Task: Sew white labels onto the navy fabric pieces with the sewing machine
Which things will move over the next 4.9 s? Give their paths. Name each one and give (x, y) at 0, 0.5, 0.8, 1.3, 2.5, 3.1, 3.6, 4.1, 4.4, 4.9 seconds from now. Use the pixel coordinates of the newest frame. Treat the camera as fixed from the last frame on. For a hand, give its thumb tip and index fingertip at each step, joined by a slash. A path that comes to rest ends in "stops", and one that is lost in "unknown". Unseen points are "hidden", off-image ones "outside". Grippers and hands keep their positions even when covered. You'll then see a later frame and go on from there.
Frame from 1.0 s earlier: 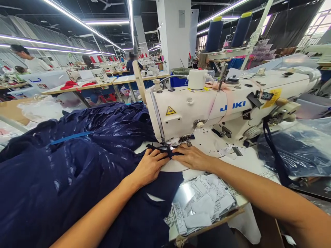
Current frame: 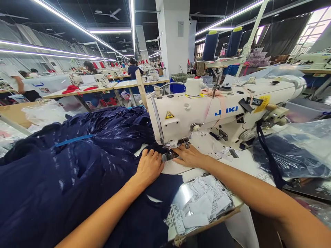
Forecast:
navy fabric garment piece: (159, 150) (160, 152) (161, 153) (163, 153) (177, 159) (175, 165) (172, 166) (171, 166) (173, 169) (169, 168)
white label: hidden hidden hidden hidden hidden hidden (191, 177) (201, 172) (206, 172) (176, 172)
left hand: (163, 160)/(161, 158) (167, 161)/(164, 150) (168, 163)/(164, 150) (170, 162)/(164, 149) (177, 157)/(179, 156) (175, 162)/(172, 168) (175, 162)/(173, 168) (175, 164)/(173, 168) stops
right hand: (172, 160)/(171, 149) (179, 164)/(178, 157) (175, 165)/(177, 161) (173, 168)/(175, 160) (183, 154)/(179, 150) (216, 189)/(213, 193) (200, 179)/(204, 182) (207, 177)/(212, 178) (210, 170)/(208, 173) (181, 164)/(181, 167)

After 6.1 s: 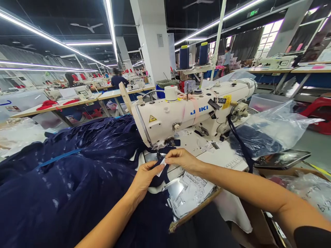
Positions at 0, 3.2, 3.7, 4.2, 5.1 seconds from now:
stack of small navy fabric pieces: hidden (193, 143) (184, 138) (192, 139) (192, 139)
left hand: (167, 166)/(166, 166) (163, 165)/(162, 171) (162, 167)/(161, 173) (159, 167)/(158, 172) (158, 166)/(160, 167)
right hand: (164, 161)/(165, 162) (175, 137)/(172, 135) (181, 139)/(176, 136) (179, 159)/(177, 156) (168, 159)/(170, 162)

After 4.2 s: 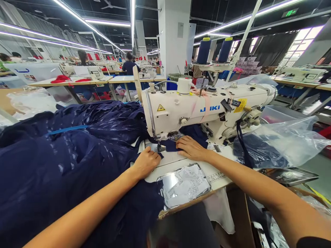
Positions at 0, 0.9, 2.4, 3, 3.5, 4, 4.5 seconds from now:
small navy fabric tab: (171, 145) (165, 144) (169, 145) (162, 147) (162, 147) hidden hidden
left hand: (157, 157)/(155, 162) (157, 156)/(158, 157) (152, 167)/(153, 166) (157, 158)/(161, 160) (157, 157)/(162, 158) (159, 155)/(162, 156) (162, 159)/(161, 156)
right hand: (178, 153)/(177, 151) (167, 152)/(168, 155) (168, 160)/(164, 159) (170, 151)/(162, 151) (169, 149)/(162, 150) (169, 147)/(161, 147) (169, 146)/(162, 146)

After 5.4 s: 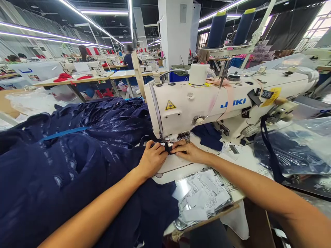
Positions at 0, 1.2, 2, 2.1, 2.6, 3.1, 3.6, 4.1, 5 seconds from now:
navy fabric garment piece: (168, 149) (164, 148) (162, 145) (159, 143) (160, 144) (162, 144) (163, 146) (155, 143) (148, 139)
left hand: (166, 153)/(167, 156) (159, 159)/(168, 156) (158, 152)/(165, 149) (160, 152)/(161, 152) (160, 150)/(163, 147) (159, 149)/(161, 147) (160, 147)/(162, 145) (158, 155)/(157, 157) unknown
right hand: (176, 153)/(170, 154) (175, 157)/(169, 155) (172, 155)/(168, 146) (171, 152)/(171, 143) (179, 156)/(178, 154) (174, 158)/(176, 155) (170, 161)/(172, 153) (179, 148)/(178, 147) (180, 150)/(176, 146)

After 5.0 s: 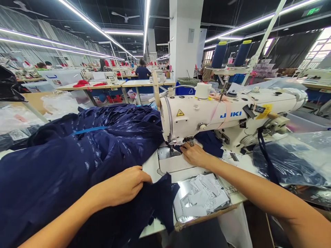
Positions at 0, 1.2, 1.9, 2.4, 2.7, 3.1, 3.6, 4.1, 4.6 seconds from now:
navy fabric garment piece: (156, 141) (153, 134) (148, 151) (150, 152) (149, 152) (157, 148) (160, 149) (156, 151) (150, 149)
thread snips: (233, 157) (233, 157) (233, 157) (233, 157) (233, 157) (233, 157) (235, 152) (214, 156) (163, 145)
right hand: (184, 153)/(181, 150) (182, 151)/(179, 149) (155, 154)/(151, 152) (155, 154)/(155, 156) (154, 156)/(155, 157) (164, 163)/(160, 157) (234, 152)/(237, 153) (211, 158)/(214, 164) (158, 154)/(162, 157)

